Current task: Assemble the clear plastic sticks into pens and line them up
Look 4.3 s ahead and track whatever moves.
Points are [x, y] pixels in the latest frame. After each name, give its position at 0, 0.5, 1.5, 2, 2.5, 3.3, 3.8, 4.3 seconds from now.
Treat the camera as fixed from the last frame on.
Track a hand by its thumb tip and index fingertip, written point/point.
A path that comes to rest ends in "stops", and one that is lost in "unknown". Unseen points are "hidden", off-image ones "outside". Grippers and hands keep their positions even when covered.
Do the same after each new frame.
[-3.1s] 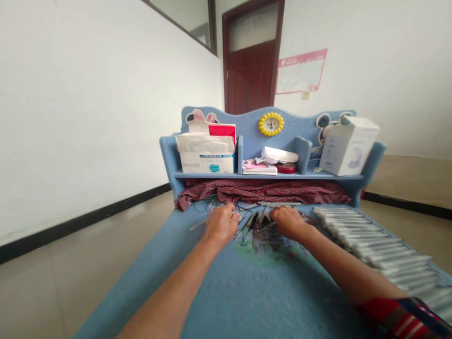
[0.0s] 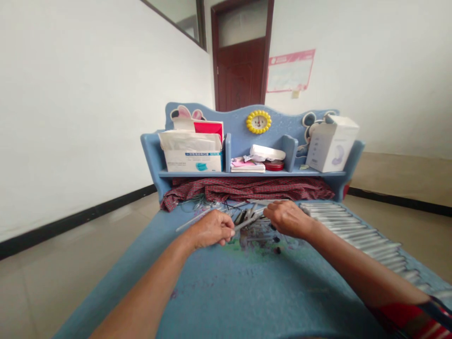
clear plastic pen barrel: [246, 222] [246, 223] [225, 205] [226, 209] [236, 219] [231, 208] [241, 220] [244, 225]
thin pen refill: [263, 214] [263, 214] [246, 227] [246, 226] [248, 225] hidden hidden hidden
small pen end piece: hidden hidden hidden hidden [274, 254] [276, 249] [254, 229] [254, 230]
left hand: [234, 234]/[233, 237] [234, 235]/[233, 238] [228, 205]/[226, 204] [232, 209]/[231, 210] [241, 215]/[242, 215] [231, 206]/[233, 206] [243, 212]/[246, 213] [246, 212]/[243, 213]
right hand: [271, 217]/[270, 219] [273, 217]/[271, 219] [261, 235]/[259, 242] [259, 233]/[256, 238] [254, 227]/[246, 220] [279, 251]/[283, 251] [258, 231]/[261, 239] [257, 230]/[261, 239]

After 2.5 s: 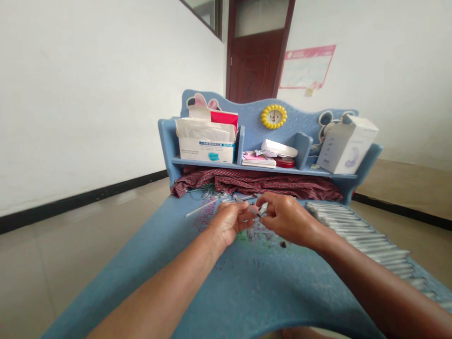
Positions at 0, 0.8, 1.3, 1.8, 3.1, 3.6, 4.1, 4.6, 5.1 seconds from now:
clear plastic pen barrel: [246, 209] [242, 198] [252, 210] [254, 215] [254, 215] [257, 212] stops
small pen end piece: [283, 245] [283, 241] [266, 219] [265, 220] [265, 221] [270, 217] stops
left hand: [251, 205]/[252, 206] [241, 196]/[244, 195] [253, 203]/[257, 204] [257, 203]/[254, 204] [258, 205]/[252, 206] stops
right hand: [264, 217]/[257, 210] [285, 244]/[288, 245] [268, 221]/[270, 229] [267, 221]/[271, 230] [265, 222]/[263, 229] [269, 216]/[266, 232] [269, 221]/[268, 236] stops

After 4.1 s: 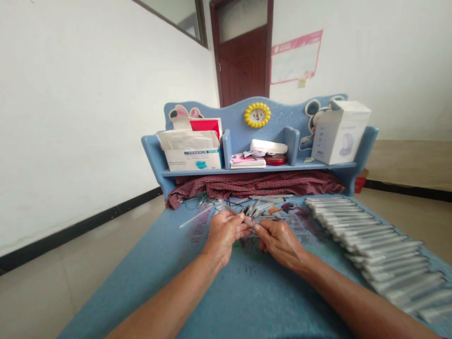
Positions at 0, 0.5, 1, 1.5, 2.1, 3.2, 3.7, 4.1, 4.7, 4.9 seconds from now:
clear plastic pen barrel: [244, 219] [245, 218] [245, 220] [244, 222] [238, 217] [242, 216] [258, 200] [265, 220] [262, 232] [262, 233]
left hand: [246, 215]/[242, 216] [246, 213]/[241, 215] [246, 213]/[242, 215] [246, 214]/[242, 214] [247, 215]/[240, 214] [248, 214]/[246, 213] [230, 215]/[232, 214] [244, 231]/[250, 216] [246, 224]/[253, 225] [252, 216]/[255, 219]
right hand: [256, 227]/[258, 242] [256, 227]/[260, 238] [255, 229]/[258, 241] [254, 231]/[259, 237] [253, 231]/[256, 238] [251, 238]/[257, 246] [266, 222]/[269, 233] [273, 232]/[278, 242] [272, 243]/[275, 247] [271, 244]/[274, 248]

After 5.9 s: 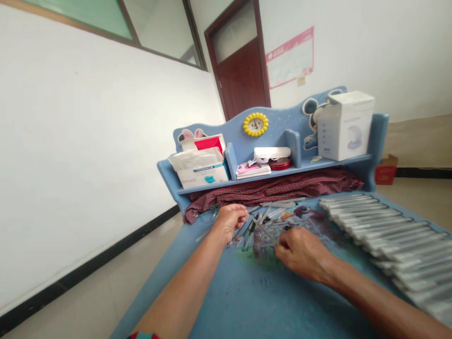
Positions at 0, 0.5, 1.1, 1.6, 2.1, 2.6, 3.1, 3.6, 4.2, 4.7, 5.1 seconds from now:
clear plastic pen barrel: [267, 234] [259, 234] [260, 236] [260, 234] [261, 234] [261, 234] [265, 223] [357, 252] outside hidden hidden
clear pen cap: [249, 215] [245, 221] [247, 224] [250, 223] [252, 225] [254, 227] [258, 218] [341, 253] hidden hidden hidden
left hand: [248, 213]/[248, 210] [242, 218]/[242, 214] [244, 219]/[243, 216] [248, 216]/[246, 217] [252, 217]/[251, 218] [252, 217]/[251, 219] [261, 212]/[259, 216] [275, 221]/[273, 219] [276, 228]/[274, 228] [255, 221]/[255, 222] [245, 220]/[246, 224]
right hand: [280, 246]/[287, 258] [276, 252]/[285, 266] [275, 252]/[282, 267] [273, 246]/[277, 258] [271, 245]/[273, 255] [270, 243]/[272, 251] [274, 233]/[272, 229] [378, 252]/[375, 257] outside [331, 245]/[330, 249] [281, 213]/[282, 207]

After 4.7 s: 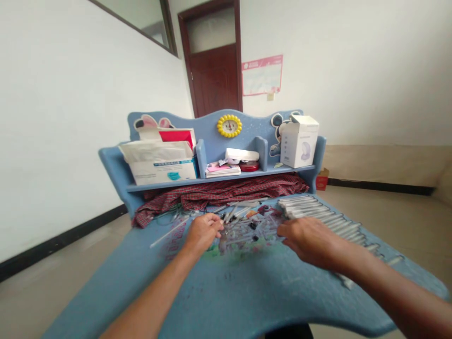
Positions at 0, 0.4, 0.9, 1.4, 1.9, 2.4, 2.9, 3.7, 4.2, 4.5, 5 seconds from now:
clear plastic pen barrel: hidden hidden [209, 221] [221, 213] [188, 207] [172, 207] [177, 208] [207, 227] [211, 226] [206, 223] [195, 216]
thin pen refill: hidden hidden hidden [237, 220] [233, 206] [215, 217] hidden hidden hidden hidden hidden
left hand: [223, 222]/[222, 224] [212, 223]/[212, 226] [211, 222]/[211, 227] [227, 220]/[230, 222] [192, 204]/[191, 207] [174, 202]/[174, 206] [180, 203]/[181, 208] [212, 220]/[208, 228] [217, 221]/[211, 229] [211, 218]/[207, 224] [200, 212]/[198, 219]
right hand: [287, 238]/[286, 241] [247, 215]/[248, 209] [252, 214]/[252, 213] [242, 222]/[241, 223] [246, 207]/[248, 213] [227, 215]/[231, 215] unknown

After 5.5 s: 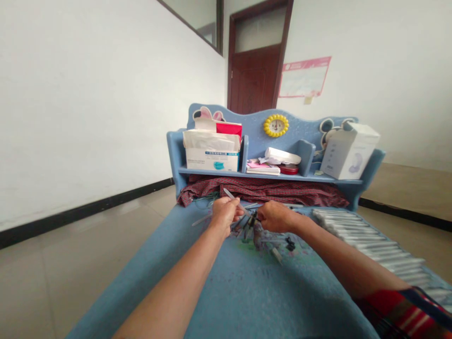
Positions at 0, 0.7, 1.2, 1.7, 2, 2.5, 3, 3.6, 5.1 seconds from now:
clear plastic pen barrel: [234, 201] [236, 198] [245, 216] [246, 207] [231, 186] [231, 191] [243, 198] [248, 202] [254, 206]
thin pen refill: [252, 215] [253, 210] [262, 224] [257, 206] [245, 179] hidden hidden hidden hidden
translucent pen tip piece: [277, 255] [277, 255] [277, 255] [277, 255] [277, 255] [277, 254] [271, 239] [260, 247] [260, 247]
translucent pen tip piece: hidden hidden hidden hidden hidden hidden hidden [275, 224] [272, 209]
left hand: [241, 199]/[240, 203] [246, 202]/[245, 204] [249, 213]/[247, 215] [247, 205]/[248, 205] [226, 188]/[227, 186] [231, 190]/[232, 189] [243, 197]/[244, 197] [250, 200]/[250, 201] [257, 205]/[260, 206]
right hand: [266, 222]/[264, 224] [263, 218]/[261, 220] [267, 230]/[267, 227] [267, 209]/[266, 211] [257, 195]/[256, 192] [274, 252]/[278, 252] [273, 241]/[276, 241] [277, 230]/[279, 233] [273, 215]/[277, 212]

